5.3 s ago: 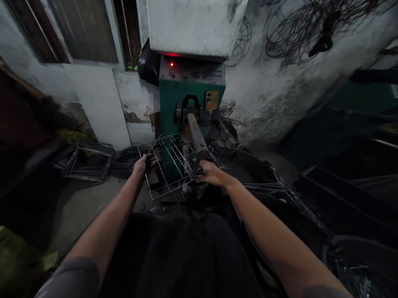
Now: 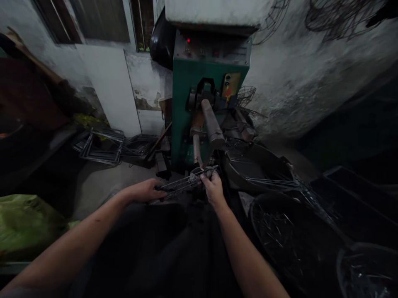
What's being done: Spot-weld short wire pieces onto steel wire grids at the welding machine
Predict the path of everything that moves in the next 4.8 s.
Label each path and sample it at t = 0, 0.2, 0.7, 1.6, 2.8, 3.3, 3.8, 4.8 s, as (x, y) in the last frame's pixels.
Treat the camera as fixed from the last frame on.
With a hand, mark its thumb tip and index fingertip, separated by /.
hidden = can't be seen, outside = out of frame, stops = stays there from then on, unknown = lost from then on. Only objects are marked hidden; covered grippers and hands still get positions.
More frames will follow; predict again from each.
steel wire grid: (187, 182) (187, 181) (185, 182) (197, 179) (187, 185) (193, 182) (203, 192) (215, 181)
short steel wire piece: (205, 172) (207, 169) (206, 169) (214, 168) hidden hidden hidden hidden
left hand: (168, 194)/(164, 197) (169, 192)/(166, 196) (171, 194)/(165, 198) (180, 194)/(175, 196) (172, 194)/(166, 195) (170, 190)/(166, 197) (177, 198)/(170, 205) (194, 187)/(188, 195)
right hand: (202, 175)/(207, 177) (202, 172)/(207, 174) (202, 172)/(207, 173) (210, 169)/(216, 172) unknown

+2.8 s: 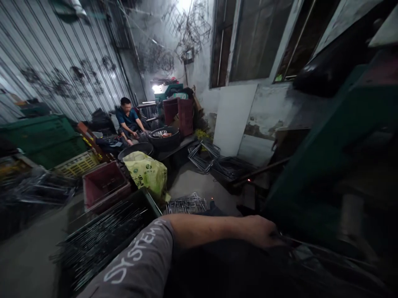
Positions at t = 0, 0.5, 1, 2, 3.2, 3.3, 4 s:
steel wire grid: (323, 261) (342, 268) outside outside outside outside outside
short steel wire piece: hidden hidden hidden (379, 291) (369, 270) (360, 277) (369, 282)
left hand: (286, 249)/(272, 243) (286, 243)/(271, 244) (298, 263)/(278, 259) (344, 278)/(318, 276) (344, 262)/(319, 263) (347, 262)/(323, 265) (367, 268)/(341, 270)

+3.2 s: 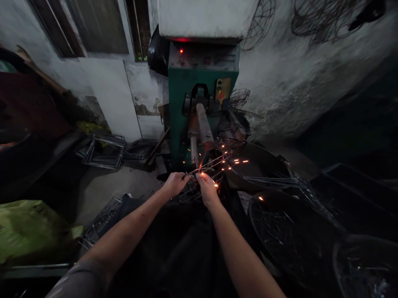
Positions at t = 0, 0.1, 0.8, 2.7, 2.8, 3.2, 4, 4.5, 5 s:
steel wire grid: (204, 171) (203, 174) (210, 171) (195, 191) (187, 197) (119, 217) hidden hidden hidden
steel wire grid: hidden hidden hidden hidden hidden hidden (173, 207) (174, 231) (173, 206)
left hand: (190, 176)/(185, 185) (191, 176)/(186, 185) (197, 172)/(192, 181) (164, 189)/(159, 196) (149, 191)/(143, 199) (105, 209)/(104, 214) (118, 210)/(124, 198) (173, 239)/(173, 228) (160, 211)/(160, 213)
right hand: (197, 174)/(196, 178) (197, 178)/(197, 182) (198, 184)/(197, 179) unknown

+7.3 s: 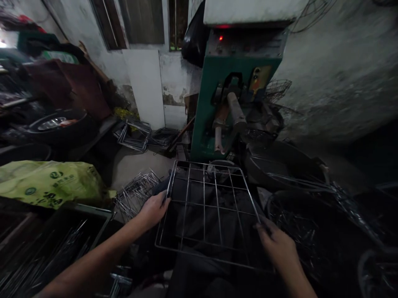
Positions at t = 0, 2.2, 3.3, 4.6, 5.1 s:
steel wire grid: (210, 212) (202, 206) (217, 214) (206, 209) (203, 209)
U-shaped short wire piece: hidden hidden (257, 191) (218, 175) (211, 175)
left hand: (168, 199)/(171, 194) (183, 171)/(188, 170) (186, 177)/(193, 176) (182, 177)/(188, 176) (180, 177)/(185, 176)
right hand: (258, 225)/(255, 218) (304, 228)/(306, 231) (273, 183)/(266, 174) (229, 181)/(230, 178) (224, 180)/(224, 179)

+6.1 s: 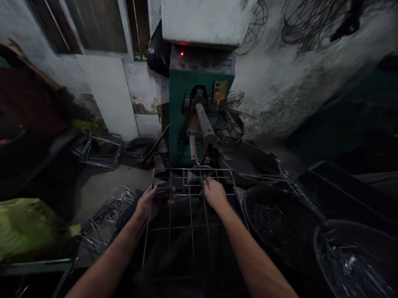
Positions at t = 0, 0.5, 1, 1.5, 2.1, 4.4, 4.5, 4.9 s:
steel wire grid: (192, 219) (190, 210) (190, 210) (202, 214) (204, 211) (206, 221) (207, 221) (202, 218)
U-shaped short wire piece: (193, 178) (189, 172) (189, 172) (203, 173) (206, 173) (213, 179) (213, 179) (206, 178)
short bent wire piece: hidden hidden hidden hidden hidden hidden (265, 194) (213, 169)
left hand: (159, 187)/(165, 183) (159, 181)/(164, 177) (158, 182)/(163, 178) (173, 177)/(179, 176) (177, 174)/(183, 173) (178, 195)/(181, 198) (182, 195)/(184, 198) (178, 194)/(180, 199)
right hand: (205, 181)/(203, 185) (201, 174)/(199, 178) (200, 174)/(199, 177) (215, 177)/(213, 181) (218, 176)/(215, 179) unknown

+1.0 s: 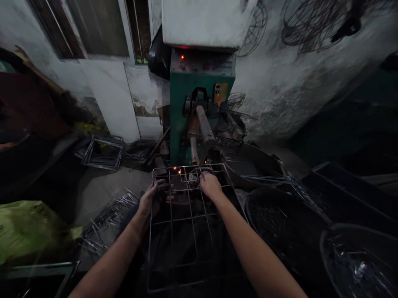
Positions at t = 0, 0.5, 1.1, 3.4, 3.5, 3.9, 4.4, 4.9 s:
steel wire grid: (192, 214) (203, 218) (206, 214) (208, 225) (209, 225) (204, 222) (202, 221) (201, 219)
U-shaped short wire piece: (190, 175) (205, 176) (208, 175) (215, 182) (215, 182) (208, 180) (208, 179) (207, 177)
short bent wire piece: hidden hidden hidden hidden (268, 197) (215, 171) (212, 169) (211, 168)
left hand: (159, 185)/(164, 181) (174, 180)/(180, 179) (179, 176)/(184, 176) (180, 198)/(182, 201) (183, 198)/(185, 201) (179, 197)/(182, 202) (179, 198)/(182, 203) (178, 198)/(180, 199)
right hand: (201, 176)/(200, 180) (217, 179)/(215, 183) (220, 179)/(217, 182) unknown

